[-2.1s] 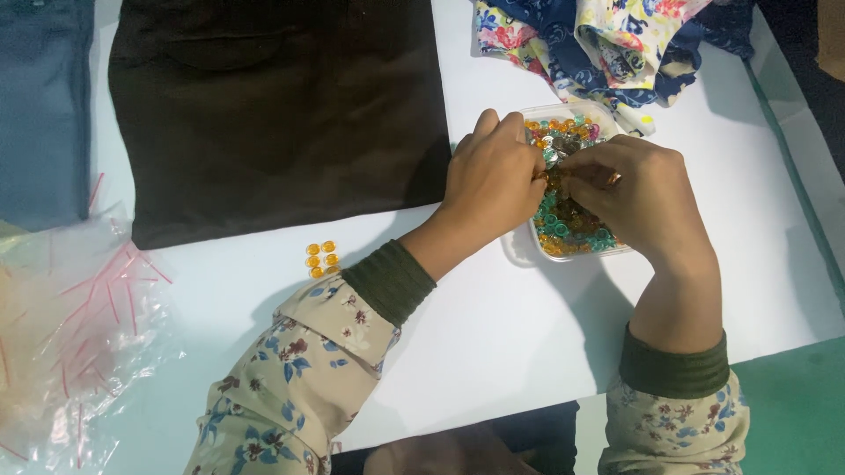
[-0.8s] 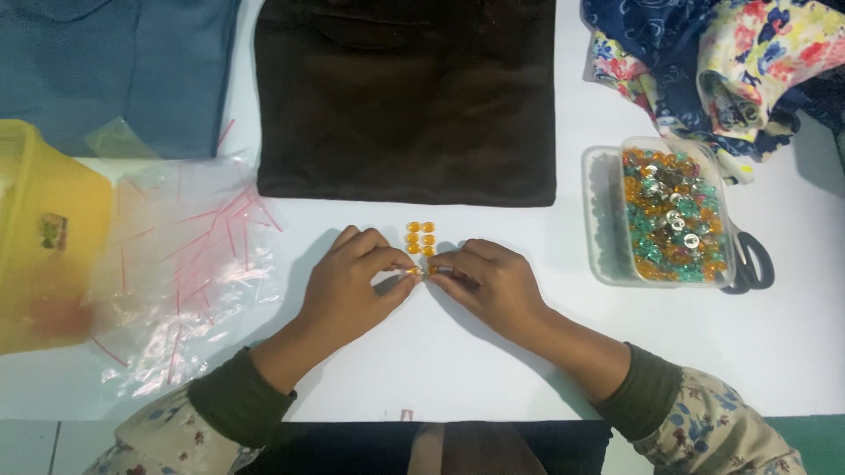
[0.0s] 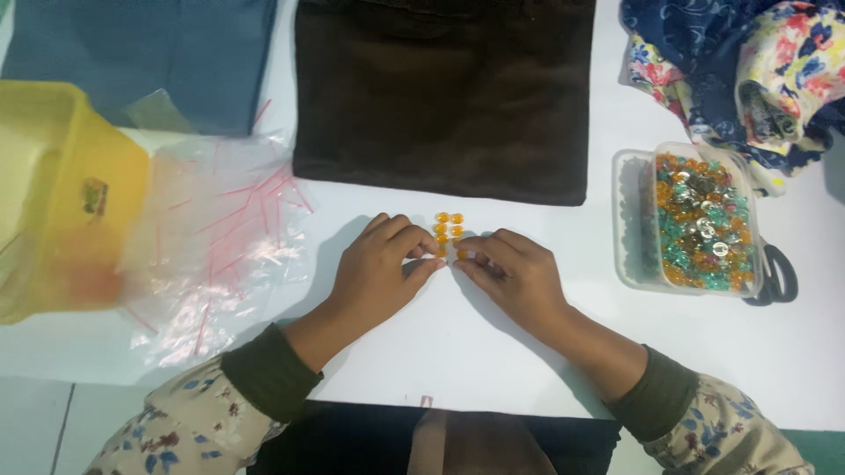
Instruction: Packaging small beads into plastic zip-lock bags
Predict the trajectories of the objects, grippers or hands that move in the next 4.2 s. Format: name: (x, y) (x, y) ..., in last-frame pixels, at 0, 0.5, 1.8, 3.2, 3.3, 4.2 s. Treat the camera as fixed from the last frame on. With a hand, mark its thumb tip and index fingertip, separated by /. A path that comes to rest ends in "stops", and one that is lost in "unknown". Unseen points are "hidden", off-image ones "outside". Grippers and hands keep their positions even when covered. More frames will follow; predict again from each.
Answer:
small clear zip-lock bag: hidden hidden (168, 325) (414, 208) (408, 213) (403, 218)
left hand: (430, 264)/(431, 254) (288, 301)/(288, 292) (163, 329)/(165, 327) (431, 237)/(408, 211) (419, 258)/(407, 199) (402, 260)/(400, 196)
right hand: (462, 257)/(459, 245) (312, 314)/(311, 313) (186, 323)/(173, 319) (429, 206)/(426, 206) (428, 216)/(412, 206) (417, 243)/(412, 231)

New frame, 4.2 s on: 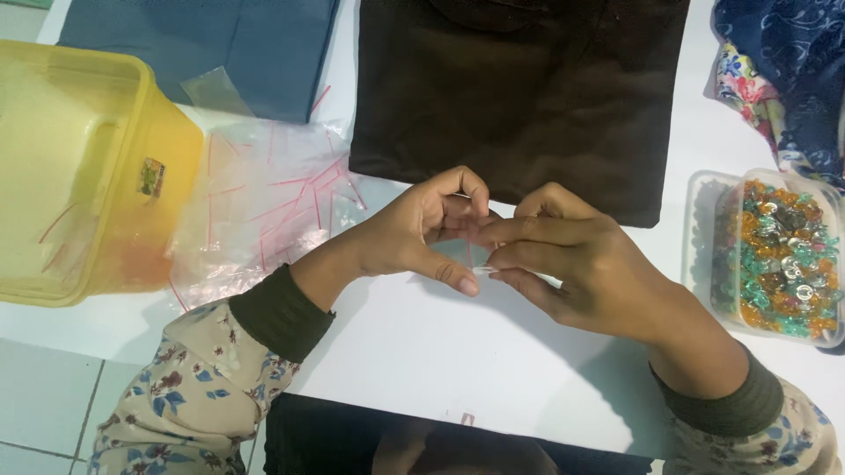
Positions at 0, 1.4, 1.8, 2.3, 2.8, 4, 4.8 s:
small clear zip-lock bag: (478, 245) (473, 221) (486, 231) (479, 226) (480, 228) (480, 225) (476, 218)
left hand: (475, 294)/(476, 221) (478, 252)/(464, 186) (488, 268)/(479, 201) (477, 257)/(461, 194) (482, 256)/(464, 196) (487, 253)/(473, 186) (485, 243)/(469, 180)
right hand: (489, 274)/(487, 261) (499, 270)/(500, 274) (520, 240)/(514, 236) (525, 270)/(518, 271) (519, 272)/(512, 256) (527, 255)/(520, 237) (504, 258)/(499, 255)

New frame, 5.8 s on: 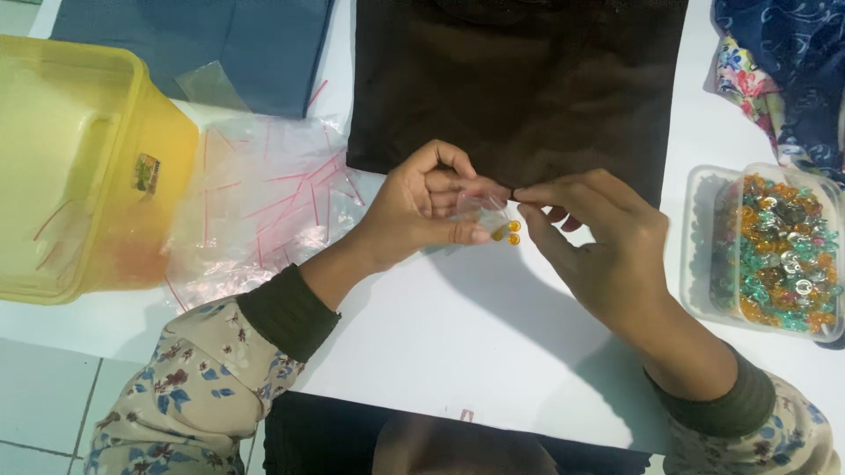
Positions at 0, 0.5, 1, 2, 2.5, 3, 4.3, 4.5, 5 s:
small clear zip-lock bag: (481, 219) (470, 208) (485, 219) (467, 203) (480, 220) (466, 210) (467, 210) (465, 209) (483, 227)
amber bead: (514, 239) (514, 239) (514, 239) (514, 239) (514, 239) (514, 239) (510, 244) (506, 239) (493, 219)
left hand: (486, 240)/(467, 183) (486, 230)/(464, 167) (493, 242)/(474, 183) (478, 222)/(448, 168) (485, 245)/(470, 176) (476, 220)/(457, 163) (476, 211)/(464, 163) (473, 203)/(463, 158) (488, 230)/(491, 166)
right hand: (522, 205)/(522, 195) (497, 241)/(498, 238) (513, 211)/(514, 193) (502, 221)/(501, 225) (515, 203)/(525, 184) (522, 235)/(504, 228) (513, 253)/(511, 245) (520, 240)/(515, 241) (496, 225)/(494, 194)

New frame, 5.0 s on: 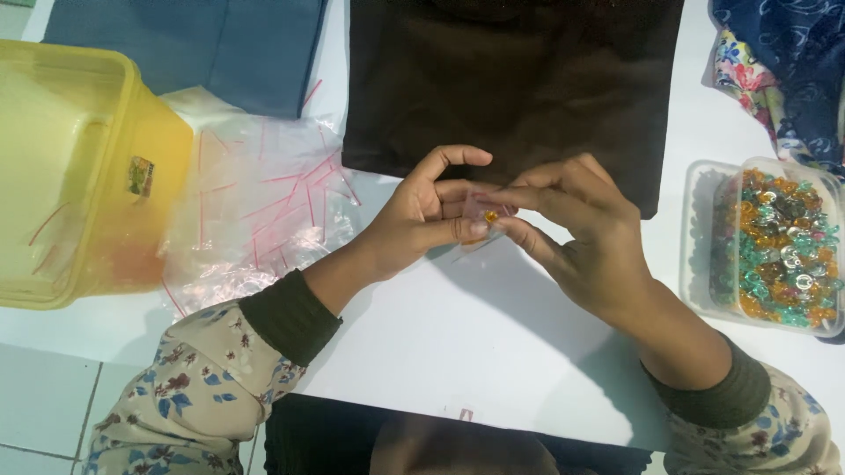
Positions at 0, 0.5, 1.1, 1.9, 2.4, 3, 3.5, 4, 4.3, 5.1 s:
small clear zip-lock bag: (481, 224) (474, 226) (475, 227) (480, 235) (487, 231) (340, 276) outside (156, 173) (153, 175) (179, 181)
left hand: (485, 227)/(487, 163) (485, 226)/(488, 163) (480, 220)/(487, 160) (484, 201)/(487, 198) (472, 189)/(481, 194) (310, 243)/(323, 238) outside (94, 222)/(95, 204) (108, 227)/(107, 213) (86, 224)/(91, 223)
right hand: (493, 222)/(490, 191) (497, 220)/(493, 204) (497, 238)/(495, 202) (500, 211)/(497, 198) (509, 196)/(506, 199) (357, 228)/(351, 222) outside (144, 155)/(156, 152) (136, 155)/(146, 151) (146, 148)/(155, 145)

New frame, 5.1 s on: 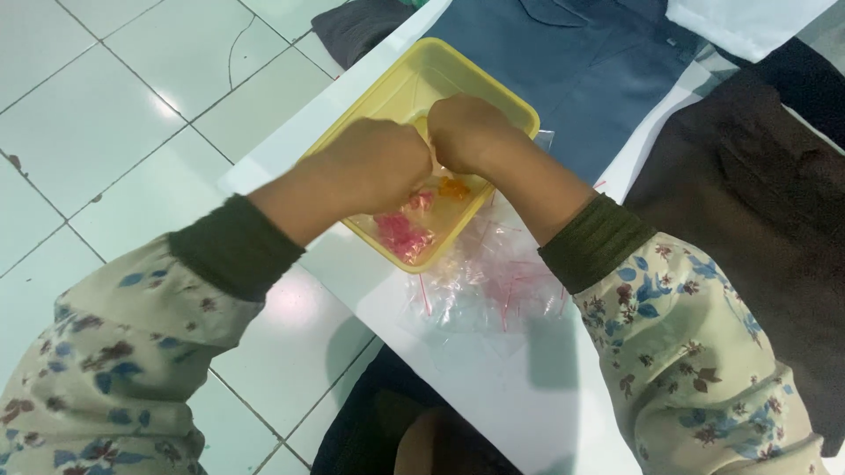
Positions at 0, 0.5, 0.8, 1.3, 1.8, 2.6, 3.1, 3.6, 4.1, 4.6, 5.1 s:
small clear zip-lock bag: (448, 182) (434, 196) hidden hidden hidden hidden hidden hidden hidden hidden hidden
left hand: (399, 190)/(398, 189) (399, 214)/(395, 210) (496, 213)/(488, 206) outside outside outside outside outside outside outside (732, 393)/(729, 390)
right hand: (448, 148)/(449, 147) (450, 151)/(452, 153) (550, 157)/(536, 140) outside outside outside outside outside outside outside (745, 413)/(750, 415)

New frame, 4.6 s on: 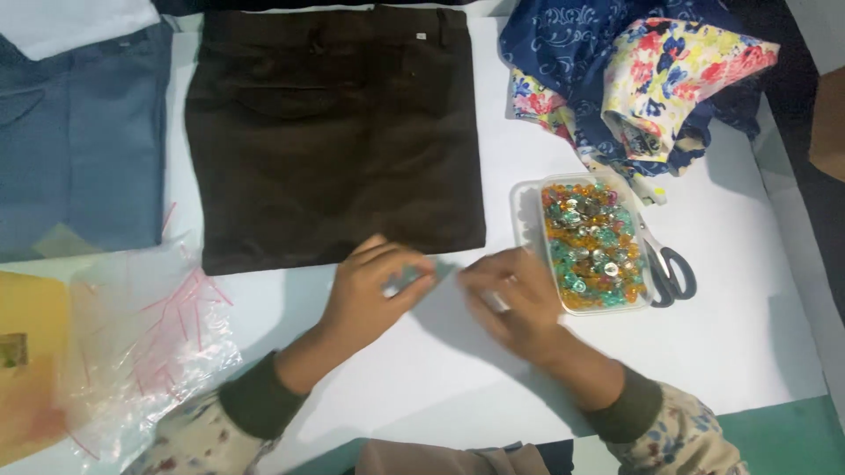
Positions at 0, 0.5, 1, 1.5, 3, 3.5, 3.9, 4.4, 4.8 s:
amber bead: hidden hidden hidden hidden hidden (372, 291) (348, 292) stops
amber bead: hidden hidden hidden hidden hidden (418, 290) (390, 289) (359, 287) (361, 285)
left hand: (434, 274)/(429, 271) (358, 281)/(355, 281) (348, 288)/(350, 274) (397, 294)/(398, 291) (554, 237)/(551, 223) (368, 301)/(367, 293) (344, 297)/(343, 288) (344, 297)/(341, 285) (405, 312)/(409, 311)
right hand: (481, 285)/(466, 279) (374, 288)/(369, 290) (370, 277)/(363, 282) (406, 267)/(402, 265) (564, 235)/(572, 212) (419, 294)/(414, 289) (368, 292)/(369, 292) (368, 292)/(363, 289) (436, 255)/(431, 251)

